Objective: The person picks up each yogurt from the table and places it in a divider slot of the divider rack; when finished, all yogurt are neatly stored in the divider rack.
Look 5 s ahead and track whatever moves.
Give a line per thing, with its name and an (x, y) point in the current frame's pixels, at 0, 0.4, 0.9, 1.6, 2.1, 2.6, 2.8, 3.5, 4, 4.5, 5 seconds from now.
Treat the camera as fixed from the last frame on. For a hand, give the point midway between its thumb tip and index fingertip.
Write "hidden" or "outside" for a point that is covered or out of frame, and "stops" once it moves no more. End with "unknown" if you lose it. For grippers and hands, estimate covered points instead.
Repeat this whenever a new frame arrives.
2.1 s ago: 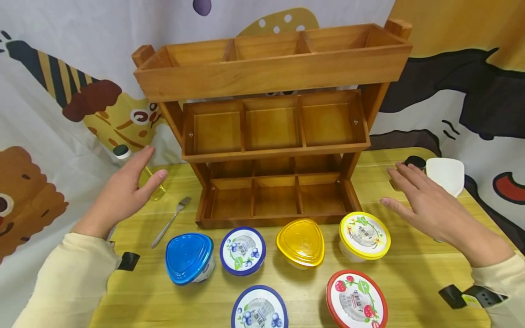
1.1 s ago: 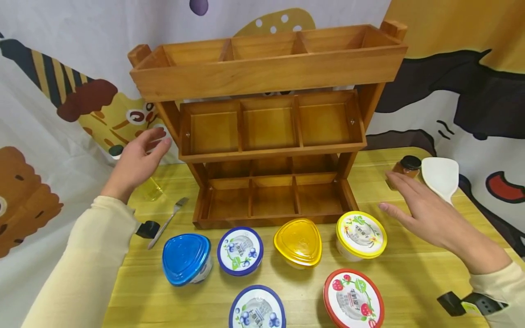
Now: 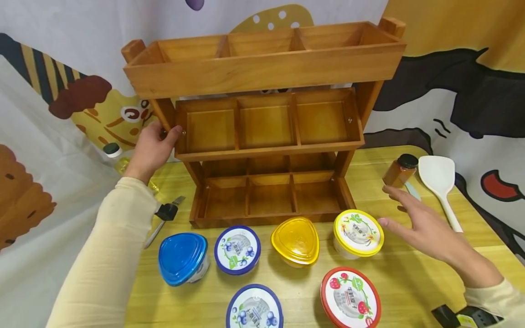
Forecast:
round yogurt cup with yellow-rimmed white lid: (358, 235) (358, 235) (358, 235) (358, 234) (359, 235) (369, 216) (364, 203) (334, 183) (322, 183) (315, 186) (318, 187)
right hand: (384, 203) (380, 216) (370, 230) (364, 234) (367, 234) (379, 217) (375, 205) (343, 181) (328, 181) (322, 184) (324, 185)

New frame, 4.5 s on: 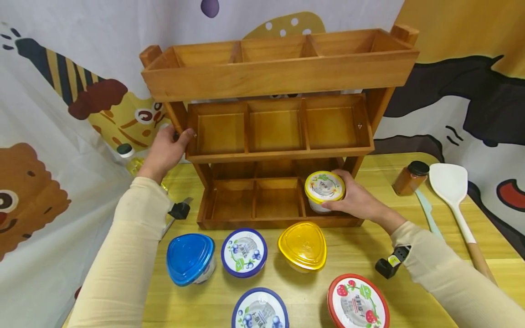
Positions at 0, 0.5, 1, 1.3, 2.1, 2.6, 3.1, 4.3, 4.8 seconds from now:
yogurt cup with triangular yellow lid: (303, 247) (303, 247) (303, 247) (303, 247) (303, 247) (303, 247) (302, 247) (302, 221) (294, 197)
right hand: (330, 189) (332, 190) (339, 186) (339, 185) (314, 221) (306, 241) (304, 245) (302, 217) (298, 194)

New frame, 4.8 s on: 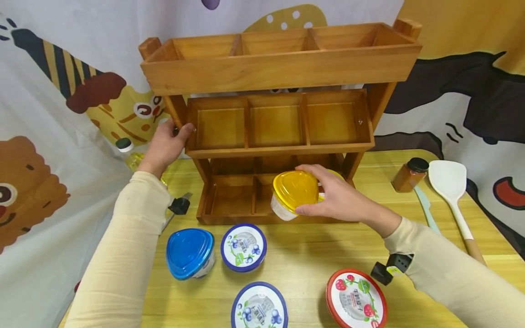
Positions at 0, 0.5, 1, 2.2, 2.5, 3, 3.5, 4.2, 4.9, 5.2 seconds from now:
yogurt cup with triangular yellow lid: (294, 193) (284, 184) (278, 183) stops
right hand: (298, 190) (286, 178) (279, 178) (278, 173) (282, 175) (275, 190) (253, 215) (244, 242) (242, 246) (242, 247)

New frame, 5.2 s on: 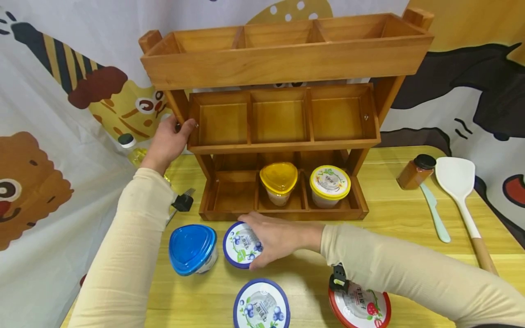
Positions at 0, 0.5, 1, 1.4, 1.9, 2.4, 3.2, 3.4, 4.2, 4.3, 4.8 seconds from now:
blueberry yogurt cup with round blue-rimmed lid: (245, 245) (245, 238) (239, 220) (231, 202) (226, 188) (227, 183) (229, 187) stops
right hand: (244, 244) (244, 237) (237, 217) (232, 199) (226, 183) (228, 176) (228, 183) (228, 183) (220, 179) (219, 179) (208, 196)

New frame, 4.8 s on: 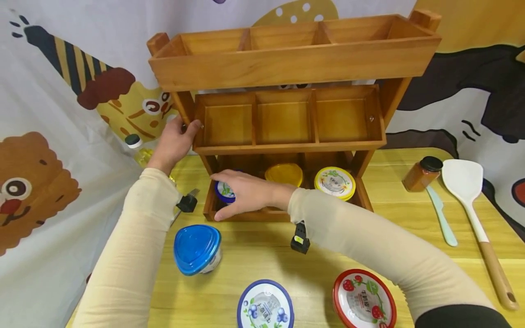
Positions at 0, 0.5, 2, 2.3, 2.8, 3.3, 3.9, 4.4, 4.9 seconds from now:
yogurt cup with triangular blue lid: (198, 250) (198, 250) (194, 254) (191, 253) (211, 237) (246, 219) (296, 198) (353, 156) (374, 120)
right hand: (213, 196) (199, 230) (191, 252) (189, 251) (209, 236) (244, 217) (295, 195) (359, 156) (383, 124)

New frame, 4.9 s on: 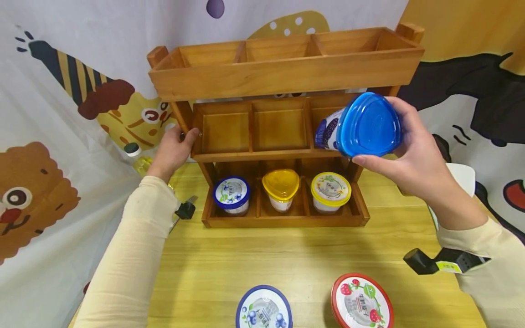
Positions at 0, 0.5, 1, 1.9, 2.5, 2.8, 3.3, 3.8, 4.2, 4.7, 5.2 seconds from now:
yogurt cup with triangular blue lid: (364, 126) (360, 119) (356, 121) (352, 122) stops
right hand: (373, 130) (367, 120) (362, 120) (357, 118) (398, 137) (402, 170) (373, 229) (356, 268) (354, 281) (350, 288) (355, 294)

